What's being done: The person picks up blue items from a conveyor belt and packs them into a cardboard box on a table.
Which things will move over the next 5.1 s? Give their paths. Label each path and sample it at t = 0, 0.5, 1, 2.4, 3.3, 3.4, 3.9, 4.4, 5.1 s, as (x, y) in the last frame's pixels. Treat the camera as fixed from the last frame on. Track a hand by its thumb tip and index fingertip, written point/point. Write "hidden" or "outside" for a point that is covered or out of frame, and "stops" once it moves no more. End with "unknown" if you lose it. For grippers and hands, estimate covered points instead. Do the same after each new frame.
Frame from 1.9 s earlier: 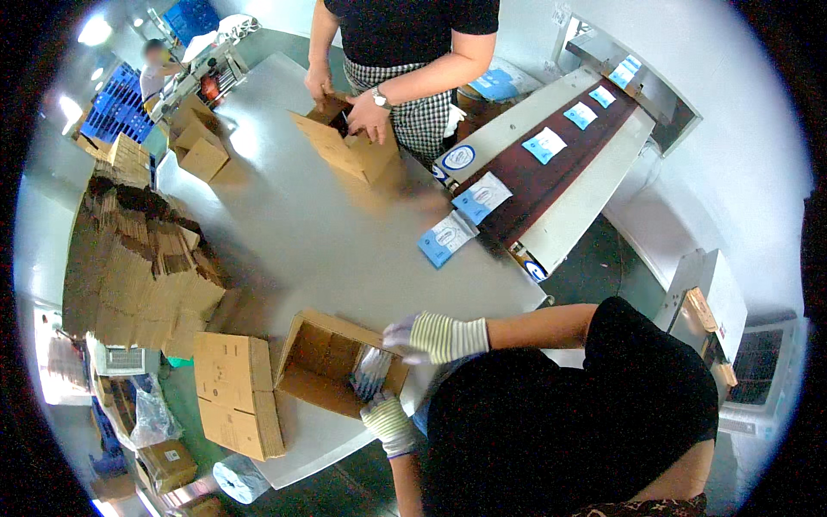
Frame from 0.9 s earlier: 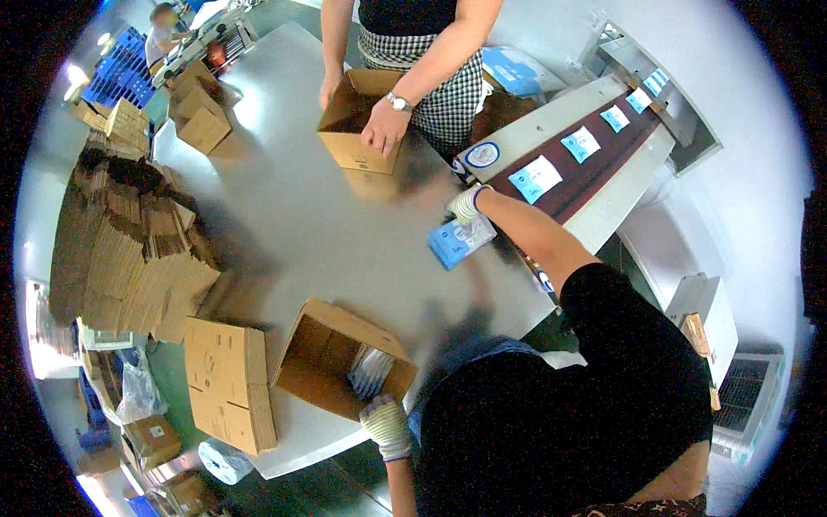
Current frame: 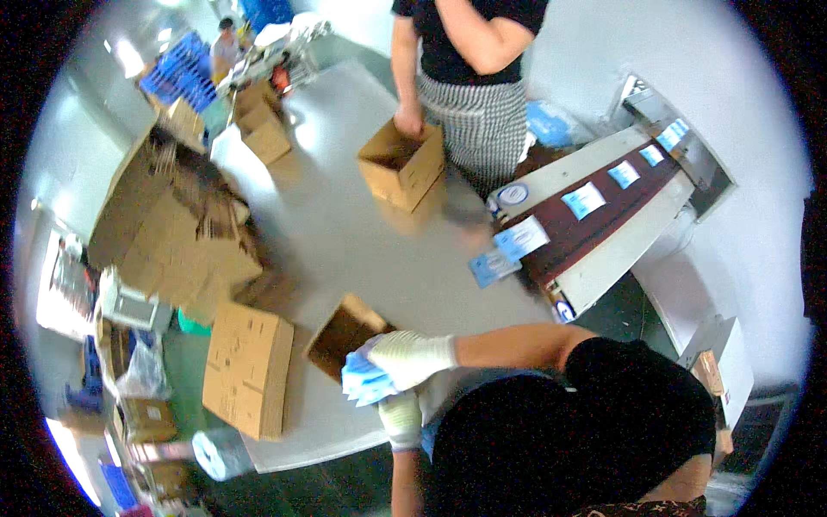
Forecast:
open cardboard box: (351, 339) (367, 355) (361, 356) (363, 360) (373, 352) (373, 351) (333, 261) (263, 155) (263, 155)
cardboard box: (242, 367) (242, 367) (242, 367) (242, 367) (242, 367) (242, 367) (242, 367) (241, 368) (321, 376)
bunch of blue and white packets: (371, 374) (375, 364) (374, 354) (374, 354) hidden hidden hidden hidden hidden
bunch of blue and white packets: (494, 265) (494, 265) (494, 265) (482, 299) (357, 352) (358, 346) hidden hidden hidden
left hand: (406, 388)/(401, 384) (414, 401)/(409, 399) (407, 400)/(399, 399) (405, 399)/(402, 399) (415, 404)/(412, 398) (416, 404)/(412, 398) (327, 424)/(311, 415) (259, 434)/(239, 423) (282, 457)/(267, 449)
right hand: (382, 390)/(362, 376) (378, 368)/(362, 352) (412, 387)/(396, 371) (491, 305)/(484, 290) (386, 376)/(375, 363) (426, 389)/(420, 380) (330, 294)/(322, 276) (412, 369)/(404, 353) (401, 294)/(404, 263)

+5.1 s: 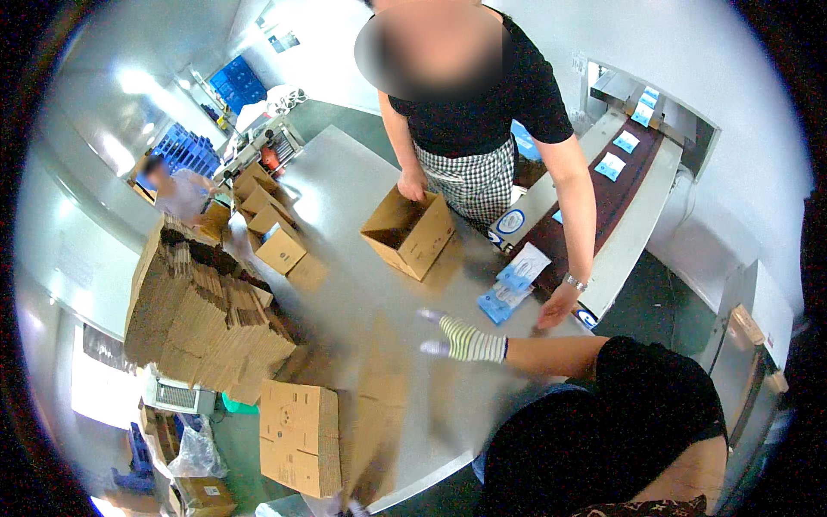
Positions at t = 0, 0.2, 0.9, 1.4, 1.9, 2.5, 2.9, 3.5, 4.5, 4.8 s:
cardboard box: (372, 433) (426, 398) (434, 414) (442, 408) (447, 413) (421, 398) (429, 416) (409, 411) stops
left hand: (352, 500)/(339, 496) (396, 481)/(386, 477) (398, 468)/(392, 464) (455, 442)/(443, 439) (449, 422)/(442, 415) (433, 437)/(434, 426) (419, 465)/(405, 450) (454, 445)/(449, 445) (454, 447)/(443, 448) (455, 449)/(443, 451)
right hand: (424, 356)/(421, 328) (449, 326)/(455, 315) (460, 384)/(445, 359) (451, 385)/(441, 356) (453, 378)/(445, 354) (444, 425)/(425, 408) (459, 432)/(447, 429) (465, 429)/(468, 427) (458, 431)/(460, 427) (458, 438)/(452, 435)

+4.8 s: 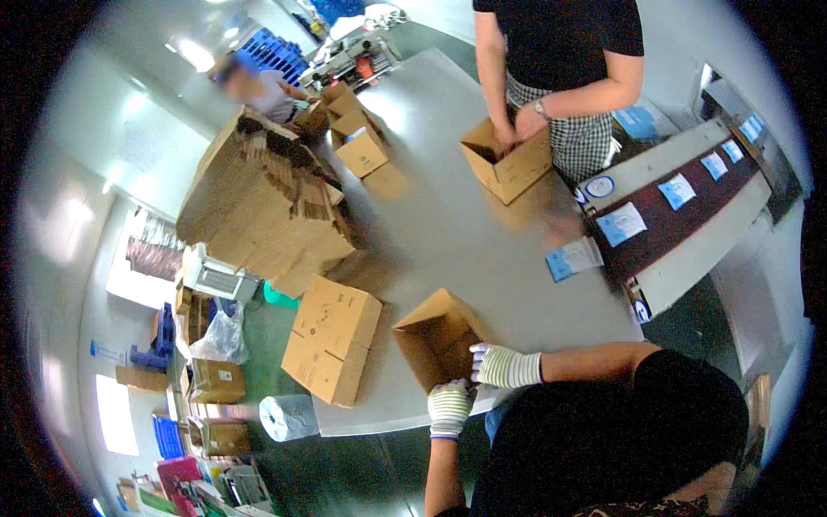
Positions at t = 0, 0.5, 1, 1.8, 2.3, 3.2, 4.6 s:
right hand: (482, 382)/(476, 377) (512, 362)/(517, 343) (535, 368)/(525, 345) (537, 367)/(526, 345) (538, 366)/(528, 344) (538, 364)/(528, 341) (585, 243)/(574, 228)

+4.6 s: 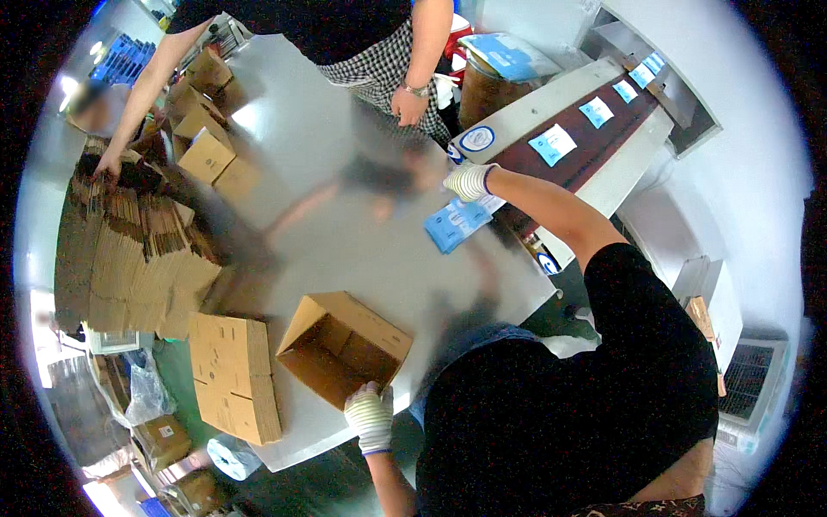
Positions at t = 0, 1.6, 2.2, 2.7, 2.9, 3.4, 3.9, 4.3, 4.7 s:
bunch of blue and white packets: (457, 222) (378, 360) (371, 358) (367, 356) (368, 355) (366, 351) (367, 354) hidden hidden
bunch of blue and white packets: hidden (462, 222) (462, 222) (462, 222) (458, 224) (461, 226) (461, 295) (363, 394) (346, 349)
left hand: (389, 391)/(376, 392) (418, 385)/(411, 386) (398, 387)/(395, 391) (392, 385)/(383, 381) (394, 379)/(382, 382) (391, 375)/(380, 379) (395, 380)/(386, 386) (405, 383)/(402, 383) (402, 384)/(398, 381)
right hand: (464, 203)/(449, 189) (399, 385)/(385, 381) (406, 393)/(387, 386) (437, 261)/(434, 247) (459, 208)/(456, 197) (462, 221)/(454, 210) (468, 300)/(456, 291) (381, 386)/(352, 376) (353, 352)/(336, 340)

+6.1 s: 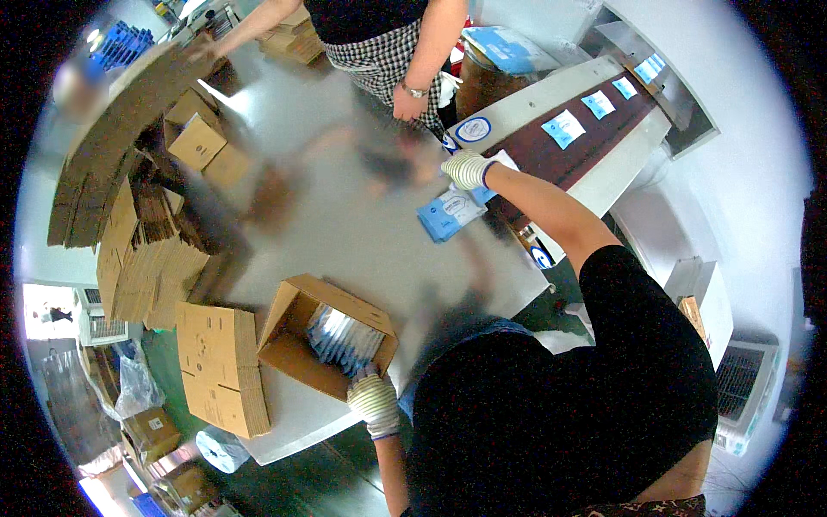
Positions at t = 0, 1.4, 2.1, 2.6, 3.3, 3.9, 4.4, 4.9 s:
cardboard box: (327, 337) (352, 318) (302, 249) (214, 159) stops
cardboard box: (216, 367) (216, 367) (216, 367) (216, 364) hidden hidden (334, 322) (362, 373)
bunch of blue and white packets: (450, 213) (323, 349) hidden hidden hidden hidden hidden hidden
left hand: (381, 374)/(371, 371) (403, 379)/(395, 369) (337, 395)/(316, 386) (259, 426)/(233, 427) outside (647, 15)/outside (208, 440)/(198, 420) (275, 445)/(265, 427)
right hand: (455, 186)/(451, 173) (319, 342)/(307, 329) (309, 283)/(291, 269) (380, 354)/(369, 343) (436, 345)/(432, 327) (455, 357)/(456, 340) (454, 366)/(464, 339) (426, 358)/(439, 339)

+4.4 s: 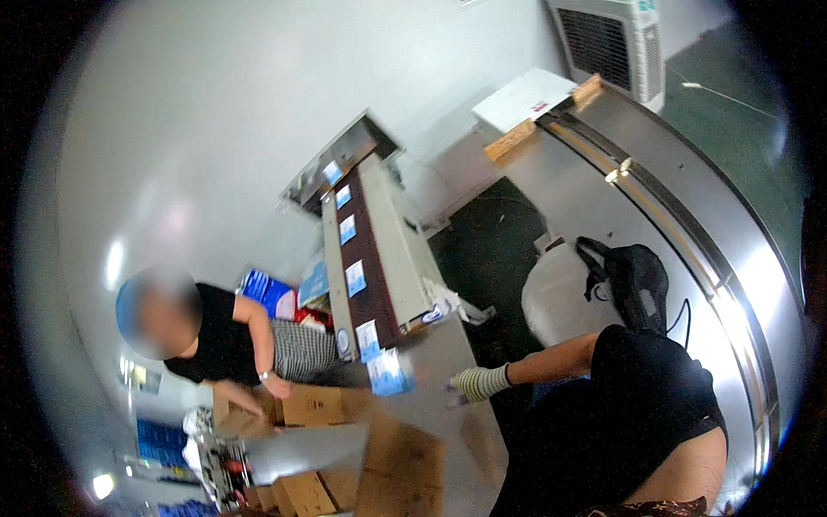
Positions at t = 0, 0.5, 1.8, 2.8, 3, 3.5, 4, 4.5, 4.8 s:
cardboard box: (401, 472) (442, 476) (463, 486) (436, 480) (434, 482) (429, 488) (430, 490) (423, 491) (416, 489)
bunch of blue and white packets: hidden hidden (386, 382) (386, 382) (386, 382) (386, 382) (412, 393) (421, 392) (429, 384)
left hand: outside outside (460, 490)/(452, 492) outside (473, 505)/(472, 501) (474, 481)/(475, 481) (480, 479)/(475, 479) (471, 480)/(467, 478) (463, 480)/(458, 478)
right hand: (457, 407)/(444, 393) (408, 426)/(416, 413) (446, 473)/(437, 463) (464, 461)/(463, 458) (451, 457)/(450, 455) (399, 416)/(396, 407) (416, 392)/(403, 385) (414, 388)/(406, 392) (447, 389)/(442, 397)

